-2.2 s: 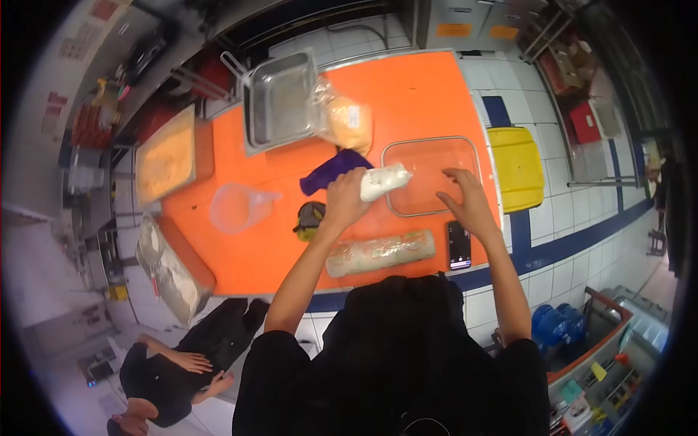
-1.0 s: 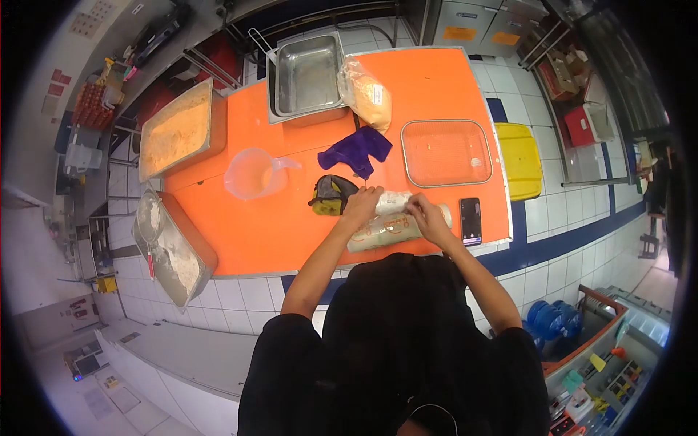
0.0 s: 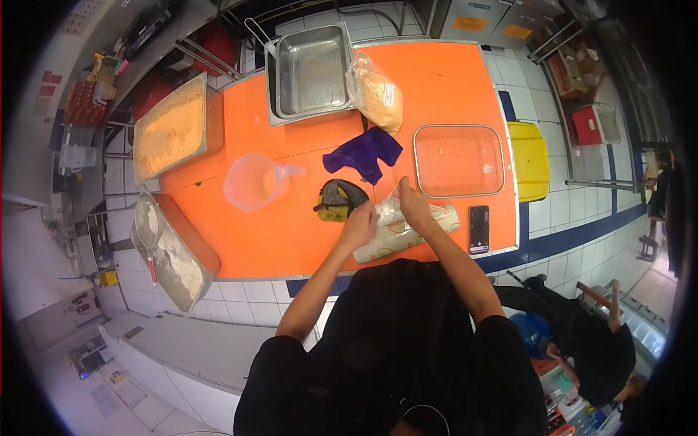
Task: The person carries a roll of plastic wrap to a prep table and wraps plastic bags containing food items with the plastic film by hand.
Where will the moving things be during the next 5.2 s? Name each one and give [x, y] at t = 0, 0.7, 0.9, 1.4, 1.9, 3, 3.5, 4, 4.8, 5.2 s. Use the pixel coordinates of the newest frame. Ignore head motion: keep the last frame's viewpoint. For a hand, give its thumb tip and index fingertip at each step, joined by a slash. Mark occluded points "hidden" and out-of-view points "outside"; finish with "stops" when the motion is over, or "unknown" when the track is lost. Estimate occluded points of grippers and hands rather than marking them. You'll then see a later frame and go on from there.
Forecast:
plastic bag of white flour: [389, 211] [382, 212] [386, 210] [388, 212] [392, 210] [390, 257] [400, 263] [405, 287] [382, 245] [372, 228]
roll of plastic wrap: [405, 234] [405, 234] [405, 234] [405, 234] [405, 234] [405, 234] [405, 234] [399, 266] [380, 257] [373, 271]
left hand: [380, 218]/[371, 215] [359, 204]/[358, 209] [365, 198]/[360, 202] [371, 203]/[372, 198] [392, 229]/[390, 196] [395, 260]/[388, 251] [382, 279]/[392, 255] [377, 295]/[401, 275] [370, 244]/[374, 231] [364, 253]/[364, 233]
right hand: [402, 192]/[404, 188] [401, 193]/[405, 192] [402, 194]/[404, 191] [401, 226]/[398, 202] [401, 217]/[398, 197] [404, 271]/[399, 245] [405, 265]/[402, 257] [417, 280]/[416, 276] [408, 281]/[398, 254] [406, 287]/[394, 255]

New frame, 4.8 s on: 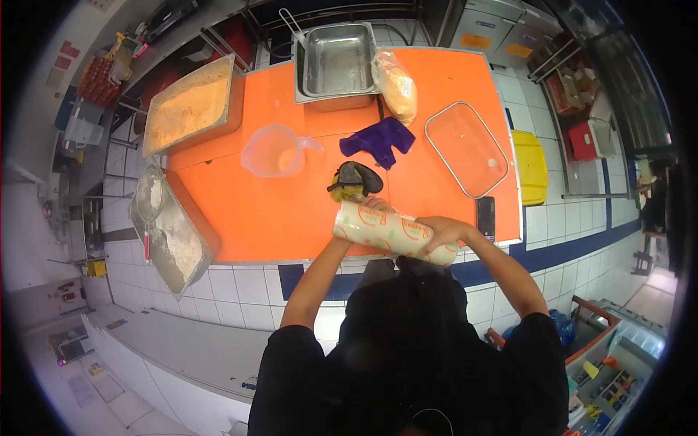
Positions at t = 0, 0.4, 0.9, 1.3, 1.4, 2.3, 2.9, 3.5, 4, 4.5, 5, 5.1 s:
plastic bag of white flour: [396, 222] [385, 208] [397, 208] [391, 204] [384, 208] [366, 224] [369, 226] [375, 231] [370, 232] [363, 249] [327, 255] [333, 244]
roll of plastic wrap: [395, 232] [385, 252] [379, 250] [383, 235] [383, 230] [387, 225] [385, 230] [392, 224] [396, 218] stops
left hand: [384, 223]/[388, 211] [377, 233]/[378, 213] [387, 218]/[385, 191] [396, 215]/[390, 202] [394, 215]/[391, 205] [374, 207]/[371, 197] [369, 194]/[369, 196] [372, 214]/[372, 213] [384, 233]/[373, 217] [365, 249]/[356, 229] [318, 242]/[319, 227] [320, 231]/[316, 219]
right hand: [424, 255]/[412, 231] [420, 263]/[409, 232] [416, 256]/[411, 229] [412, 245]/[419, 239] [405, 221]/[423, 212] [370, 191]/[368, 187] [364, 182]/[368, 181] [364, 162]/[373, 172] [375, 200]/[399, 170] [374, 205]/[404, 178] [378, 197]/[404, 179] [385, 195]/[410, 177]

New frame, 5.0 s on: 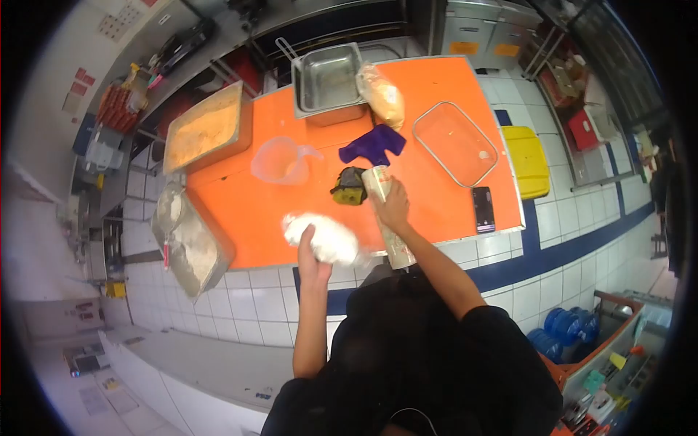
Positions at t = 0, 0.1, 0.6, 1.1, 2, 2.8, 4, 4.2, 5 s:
plastic bag of white flour: [322, 239] [328, 229] [400, 201] [462, 172] [470, 168] [466, 165] [468, 166] [466, 165] [427, 193]
left hand: [313, 226]/[315, 215] [315, 217]/[313, 209] [407, 186]/[394, 175] [457, 143]/[453, 138] [449, 146]/[460, 158] [447, 137]/[457, 147] [475, 166]/[466, 154] [469, 151]/[465, 145] [429, 189]/[423, 186]
right hand: [372, 193]/[395, 174] [376, 189]/[398, 171] [422, 229]/[420, 191] [484, 193]/[475, 168] [493, 130]/[481, 137] [496, 137]/[479, 138] [489, 144]/[480, 143] [495, 131]/[479, 130] [490, 147]/[496, 131]

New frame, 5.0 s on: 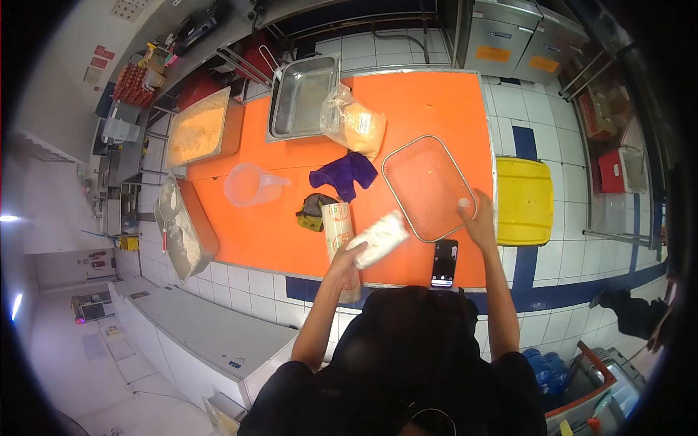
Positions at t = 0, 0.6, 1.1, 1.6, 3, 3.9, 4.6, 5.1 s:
plastic bag of white flour: [378, 240] [375, 206] stops
roll of plastic wrap: [340, 244] [340, 244] [339, 257] [384, 249] [365, 252] [351, 257] [350, 251] [366, 250]
rectangular wire mesh tray: [429, 189] [448, 140] stops
left hand: [369, 246]/[370, 236] [366, 221]/[344, 210] [351, 264]/[330, 250] [389, 266]/[389, 232] [371, 253]/[371, 246] [348, 247]/[344, 243] [321, 254]/[316, 250] [348, 261]/[350, 253]
right hand: [459, 209]/[475, 187] [484, 163]/[482, 165] [495, 164]/[509, 154] [430, 237]/[432, 222] [404, 257]/[407, 254] [412, 240]/[409, 242] [421, 237]/[418, 238] [414, 240]/[412, 239]

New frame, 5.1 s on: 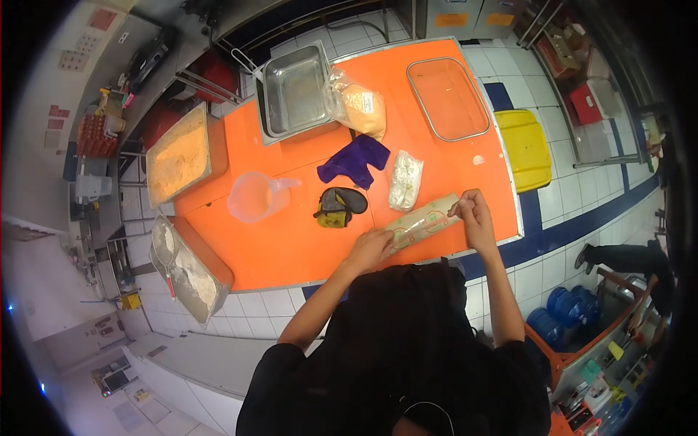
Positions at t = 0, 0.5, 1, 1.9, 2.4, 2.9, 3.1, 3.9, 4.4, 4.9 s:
roll of plastic wrap: [413, 227] [401, 233] [401, 233] [395, 245] [404, 249] stops
plastic bag of orange breadcrumbs: [361, 108] [361, 108] [362, 109] [375, 202] [368, 213] [399, 226] stops
left hand: [393, 245]/[392, 236] [354, 258]/[352, 254] [341, 100]/[332, 104] [355, 226]/[356, 222] [345, 223]/[347, 217] [382, 237]/[382, 236] [391, 250]/[390, 251] [396, 271]/[395, 265] [395, 272]/[393, 269] [382, 266]/[377, 259]
right hand: [464, 200]/[461, 200] [462, 213]/[461, 213] [456, 219]/[455, 220] [432, 224]/[431, 227] [408, 214]/[405, 209] [442, 258]/[433, 253] [425, 264]/[419, 259] [440, 251]/[431, 244] [425, 255]/[424, 247] [418, 255]/[425, 251]

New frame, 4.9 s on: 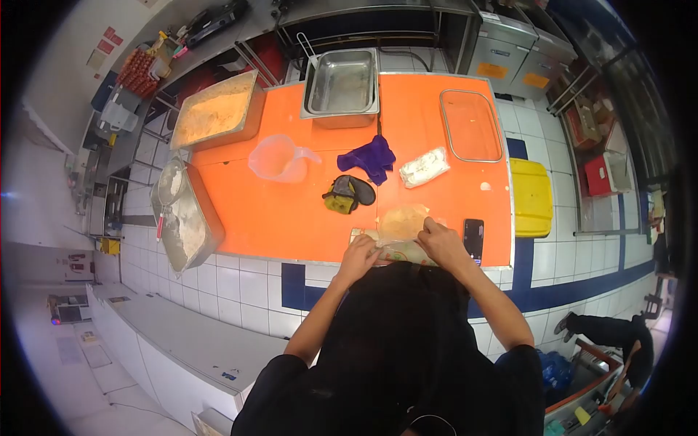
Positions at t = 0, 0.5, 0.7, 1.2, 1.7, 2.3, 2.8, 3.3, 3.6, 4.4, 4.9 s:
roll of plastic wrap: [399, 250] [385, 258] [386, 257] [385, 259] [383, 259] [384, 258] [383, 255] [372, 258] [369, 256] [373, 252] [387, 253]
left hand: [380, 250]/[378, 242] [372, 273]/[372, 263] [378, 271]/[377, 270] [377, 263]/[379, 268] [375, 271]/[373, 271] [378, 271]/[375, 269] [365, 264]/[364, 261] [371, 253]/[369, 258] [382, 264]/[378, 239] [381, 240]/[373, 240] [383, 241]/[375, 245]
right hand: [420, 242]/[427, 241] [416, 252]/[424, 251] [420, 253]/[427, 250] [421, 251]/[426, 250] [420, 252]/[425, 251] [421, 253]/[427, 251] [421, 258]/[425, 253] [422, 258]/[420, 256] [415, 256]/[423, 255] [429, 261]/[435, 247] [430, 259]/[430, 258]

